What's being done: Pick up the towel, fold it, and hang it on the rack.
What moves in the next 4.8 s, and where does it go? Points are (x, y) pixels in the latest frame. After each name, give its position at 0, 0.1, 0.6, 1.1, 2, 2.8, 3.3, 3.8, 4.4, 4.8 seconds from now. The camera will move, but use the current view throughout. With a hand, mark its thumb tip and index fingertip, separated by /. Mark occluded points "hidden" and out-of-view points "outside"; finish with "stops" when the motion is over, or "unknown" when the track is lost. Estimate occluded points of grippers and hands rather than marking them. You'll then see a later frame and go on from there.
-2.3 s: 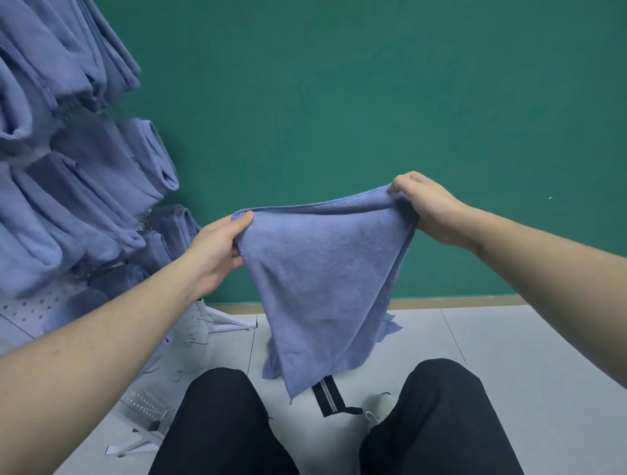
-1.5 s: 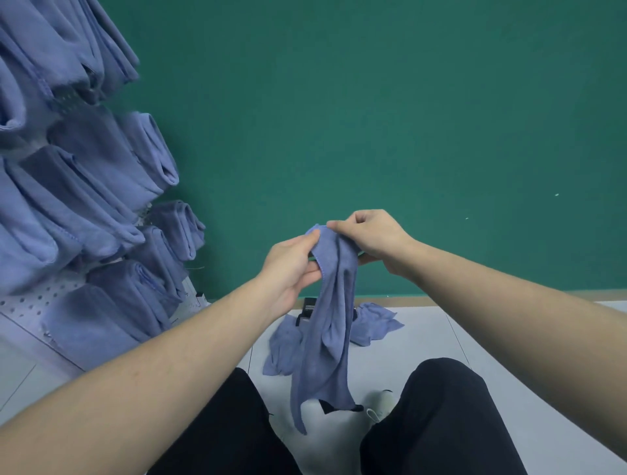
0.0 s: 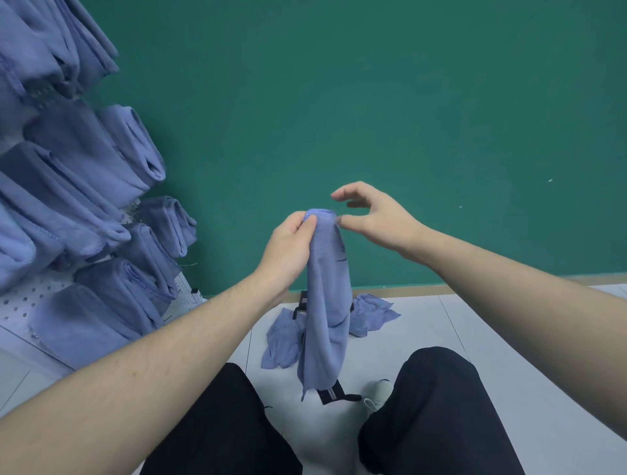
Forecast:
blue towel: (326, 299) (327, 299) (323, 287) (330, 281) (338, 280) (333, 292) (340, 293) (308, 310) (344, 298) (317, 308)
left hand: (315, 217)/(329, 225) (319, 217)/(334, 224) (301, 217)/(311, 230) (293, 208)/(295, 230) (315, 225)/(330, 223) (302, 208)/(312, 216) (320, 259)/(322, 256) (298, 247)/(299, 244) (325, 279)/(332, 279) (304, 258)/(308, 262)
right hand: (339, 218)/(333, 199) (334, 227)/(332, 209) (350, 243)/(363, 245) (351, 225)/(370, 211) (337, 200)/(345, 193) (354, 226)/(344, 224) (343, 231)/(335, 245) (341, 253)/(338, 263) (356, 243)/(350, 252) (336, 267)/(338, 281)

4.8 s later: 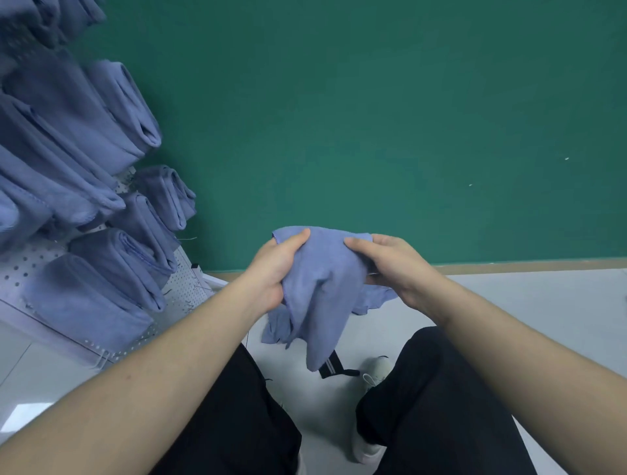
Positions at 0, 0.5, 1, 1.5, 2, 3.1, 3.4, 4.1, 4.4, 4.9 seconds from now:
blue towel: (321, 284) (351, 280) (348, 283) (352, 273) (351, 274) (349, 252) (352, 265) (336, 262) (333, 277) (337, 277)
left hand: (309, 232)/(313, 236) (313, 245)/(309, 240) (331, 242)/(335, 227) (325, 249)/(332, 228) (323, 239)/(333, 230) (318, 197)/(323, 199) (313, 198)/(320, 204) (313, 221)/(309, 221) (315, 235)/(306, 231) (327, 226)/(323, 225)
right hand: (343, 242)/(344, 256) (364, 218)/(379, 219) (371, 219)/(366, 221) (379, 233)/(371, 224) (380, 238)/(378, 229) (381, 183)/(384, 187) (352, 206)/(370, 205) (355, 219)/(349, 211) (335, 228)/(355, 231) (332, 219)/(339, 235)

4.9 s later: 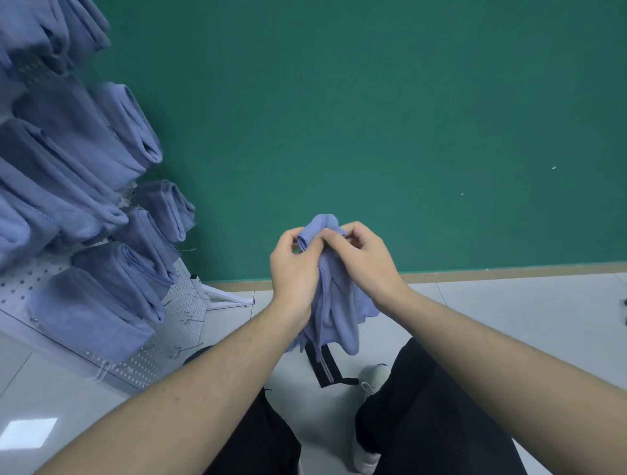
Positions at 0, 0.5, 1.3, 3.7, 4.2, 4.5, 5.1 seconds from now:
blue towel: (332, 286) (327, 276) (319, 268) (144, 409) (155, 404) (156, 403) (161, 370)
left hand: (322, 238)/(319, 236) (326, 234)/(326, 225) (286, 219)/(295, 210) unknown
right hand: (326, 231)/(334, 246) (347, 253)/(323, 222) (321, 300)/(324, 295) (156, 329)/(150, 326) (149, 347)/(147, 345) (139, 363)/(141, 346) (197, 362)/(187, 345)

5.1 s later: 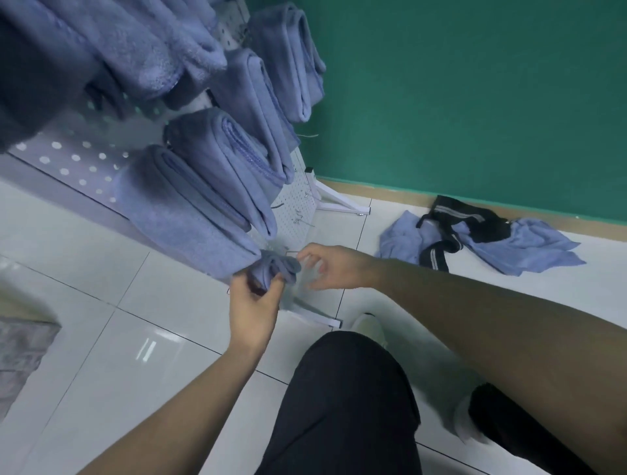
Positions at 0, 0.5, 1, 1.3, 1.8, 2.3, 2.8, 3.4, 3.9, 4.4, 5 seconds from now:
blue towel: (407, 240) (407, 240) (407, 240) (407, 240) (408, 241) (424, 245) (479, 233) (524, 216) (624, 245) outside outside
left hand: (284, 271)/(276, 267) (383, 260)/(386, 261) (420, 248)/(422, 246) (408, 255)/(403, 242) (413, 261)/(404, 249) (421, 241)/(416, 244) (479, 177)/(482, 186) outside/(620, 92) outside unknown
right hand: (308, 287)/(298, 261) (429, 271)/(418, 254) (477, 263)/(474, 251) (458, 266)/(456, 259) (445, 269)/(438, 265) (450, 249)/(445, 245) (496, 197)/(500, 168) outside outside unknown

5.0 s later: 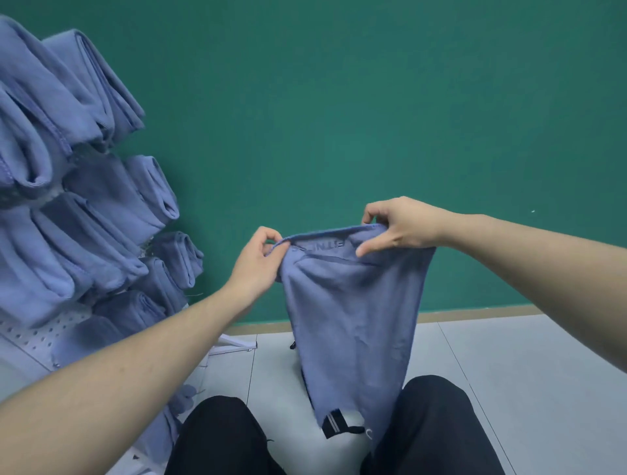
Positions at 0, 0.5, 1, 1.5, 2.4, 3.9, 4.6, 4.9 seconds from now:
blue towel: (353, 318) (339, 317) (344, 303) (338, 323) (352, 320) (315, 318) (328, 319) (344, 326)
left hand: (285, 242)/(282, 245) (277, 233)/(282, 239) (275, 233)/(271, 244) (316, 234)/(319, 239) (340, 243)/(350, 241) (301, 233)/(305, 243) (294, 242)/(322, 254) (322, 289)/(326, 281)
right hand: (354, 252)/(370, 235) (399, 218)/(392, 223) (407, 231)/(423, 231) (353, 238)/(346, 238) (336, 239)/(355, 242) (356, 251)/(366, 238) (345, 237)/(354, 246) (347, 234)/(352, 252)

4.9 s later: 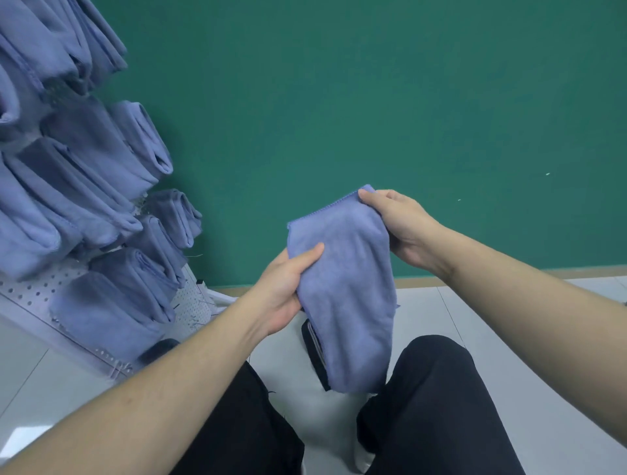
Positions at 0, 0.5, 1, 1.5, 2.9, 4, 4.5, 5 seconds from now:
blue towel: (348, 284) (317, 289) (358, 294) (312, 294) (314, 289) (336, 314) (354, 295) (355, 313)
left hand: (326, 246)/(331, 238) (298, 239)/(298, 231) (325, 266)/(326, 258) (297, 243)/(301, 245) (290, 235)/(297, 225) (314, 259)/(319, 245) (327, 278)/(332, 260) (321, 285)/(333, 279)
right hand: (355, 188)/(359, 207) (341, 245)/(337, 249) (358, 224)/(354, 236) (356, 269)/(364, 271) (351, 258)/(359, 222) (375, 277)/(360, 249) (379, 252)/(368, 241) (383, 267)/(373, 245)

